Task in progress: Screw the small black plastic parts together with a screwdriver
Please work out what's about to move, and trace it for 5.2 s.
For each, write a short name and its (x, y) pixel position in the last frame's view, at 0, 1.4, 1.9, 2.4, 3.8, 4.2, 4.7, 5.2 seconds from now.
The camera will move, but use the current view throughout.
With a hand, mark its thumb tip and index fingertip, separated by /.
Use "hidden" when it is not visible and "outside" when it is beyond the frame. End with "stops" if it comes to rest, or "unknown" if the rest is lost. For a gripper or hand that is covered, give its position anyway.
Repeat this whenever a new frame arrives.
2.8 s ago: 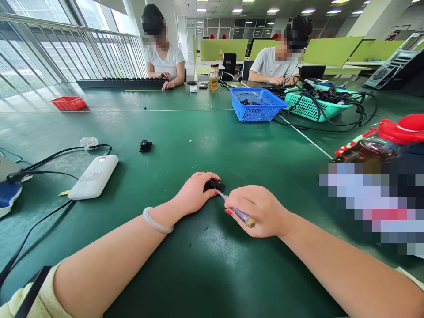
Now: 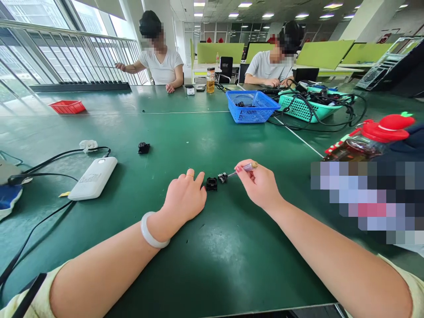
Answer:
lilac screwdriver with gold cap: (242, 169) (242, 174) (235, 179) stops
black plastic housing: (211, 184) hidden (130, 158) (126, 167) stops
left hand: (204, 187)/(203, 174) (136, 162)/(138, 157) (134, 158)/(136, 150) (113, 159)/(119, 152) (122, 163)/(129, 156) (119, 160)/(125, 152) (127, 153)/(118, 163) (132, 157)/(119, 166)
right hand: (238, 167)/(237, 175) (241, 164)/(237, 172) (231, 177)/(229, 184) stops

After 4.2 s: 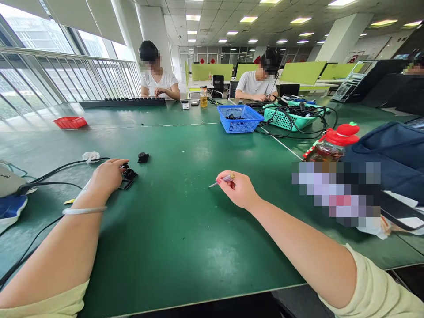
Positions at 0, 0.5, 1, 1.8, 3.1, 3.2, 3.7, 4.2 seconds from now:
flat black plastic frame: (125, 185) (125, 185) (125, 185) (125, 185) hidden hidden (128, 167) (131, 169)
left hand: (122, 168)/(128, 161) (130, 162)/(121, 171) (134, 165)/(122, 174) (127, 164)/(120, 165) (139, 179)/(123, 180) (135, 183)/(121, 184) (135, 172)/(124, 168) (137, 174)/(125, 169)

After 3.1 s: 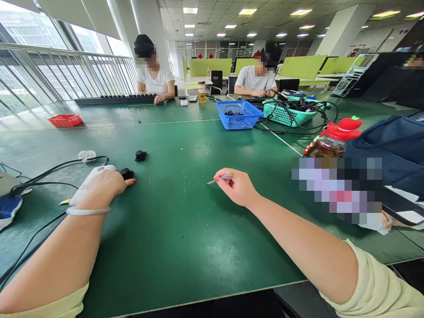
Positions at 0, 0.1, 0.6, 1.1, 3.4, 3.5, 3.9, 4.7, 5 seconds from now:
lilac screwdriver with gold cap: (221, 178) (221, 178) (220, 178) (220, 179) (225, 174) (226, 173) (231, 179) (218, 198) (226, 180)
black plastic housing: (127, 174) (126, 174) (126, 171) (128, 170) (203, 190) stops
flat black plastic frame: hidden hidden (125, 165) (127, 167) (203, 195) (203, 195) (204, 195) stops
left hand: (137, 178)/(120, 179) (133, 182)/(118, 183) (132, 171)/(120, 167) (134, 173)/(122, 167) unknown
right hand: (217, 179)/(216, 184) (218, 179)/(216, 184) (217, 179)/(216, 184) (217, 179)/(216, 185) (222, 173)/(221, 178) (223, 172)/(223, 178) (227, 175)/(226, 181) (211, 198)/(210, 204) (222, 178)/(222, 186)

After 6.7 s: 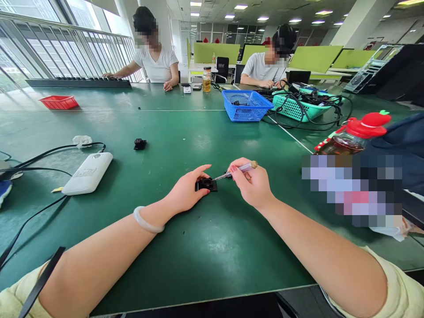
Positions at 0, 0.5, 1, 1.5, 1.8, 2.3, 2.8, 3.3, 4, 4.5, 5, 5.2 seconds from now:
lilac screwdriver with gold cap: (236, 171) (237, 169) (235, 171) (233, 181) (228, 181) (258, 162) (241, 167) (251, 164) (247, 164) stops
black plastic housing: (206, 184) (207, 184) (206, 184) (206, 184) (206, 183) (206, 182) (208, 182) (207, 192) (170, 172) (130, 159) (126, 164) (126, 164)
small black and silver insert: hidden hidden hidden hidden hidden (230, 174) (222, 178) (216, 187) hidden hidden hidden hidden
flat black plastic frame: (211, 188) (211, 189) (211, 188) (211, 189) (211, 188) (205, 171) hidden hidden hidden hidden hidden (119, 176)
left hand: (207, 190)/(211, 167) (206, 191)/(212, 168) (206, 190)/(213, 168) (206, 190)/(214, 169) (206, 189)/(213, 168) (196, 177)/(204, 163) (204, 189)/(204, 174) (217, 199)/(222, 181) (177, 175)/(179, 171) (135, 159)/(135, 155) (128, 148)/(131, 147) (119, 150)/(119, 146)
right hand: (232, 167)/(230, 175) (231, 162)/(230, 171) (226, 163)/(231, 176) (227, 179)/(228, 184) (223, 180)/(226, 185) (259, 153)/(255, 163) (236, 162)/(238, 171) (250, 154)/(248, 164) stops

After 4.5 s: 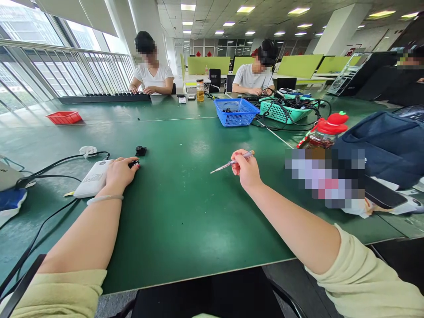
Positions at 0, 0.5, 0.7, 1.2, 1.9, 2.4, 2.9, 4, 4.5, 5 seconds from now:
flat black plastic frame: hidden hidden (124, 180) (124, 180) (124, 180) (124, 180) (124, 180) hidden (118, 159) (130, 160)
left hand: (138, 164)/(138, 160) (132, 154)/(134, 153) (125, 156)/(124, 154) (126, 162)/(126, 158) (130, 164)/(127, 163) stops

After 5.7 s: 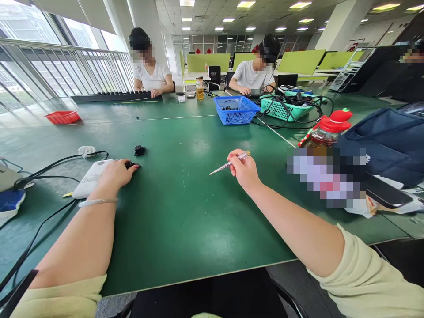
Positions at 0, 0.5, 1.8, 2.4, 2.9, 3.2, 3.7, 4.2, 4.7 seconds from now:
lilac screwdriver with gold cap: (230, 163) (228, 172) (224, 176) (216, 202) (228, 175) (224, 187) (221, 192) (207, 211) (216, 196)
black plastic housing: (131, 164) (204, 181) (203, 181) (203, 182) (204, 182) (204, 181) stops
flat black plastic frame: (151, 170) (207, 185) (207, 185) (208, 185) (208, 185) hidden hidden hidden hidden
left hand: (136, 165)/(129, 162) (205, 185)/(207, 177) stops
right hand: (227, 155)/(229, 163) (226, 161)/(225, 178) (218, 165)/(223, 182) (200, 199)/(211, 201) (221, 164)/(225, 181) (214, 182)/(222, 193) (211, 188)/(219, 196) (194, 213)/(206, 207) (202, 199)/(213, 197)

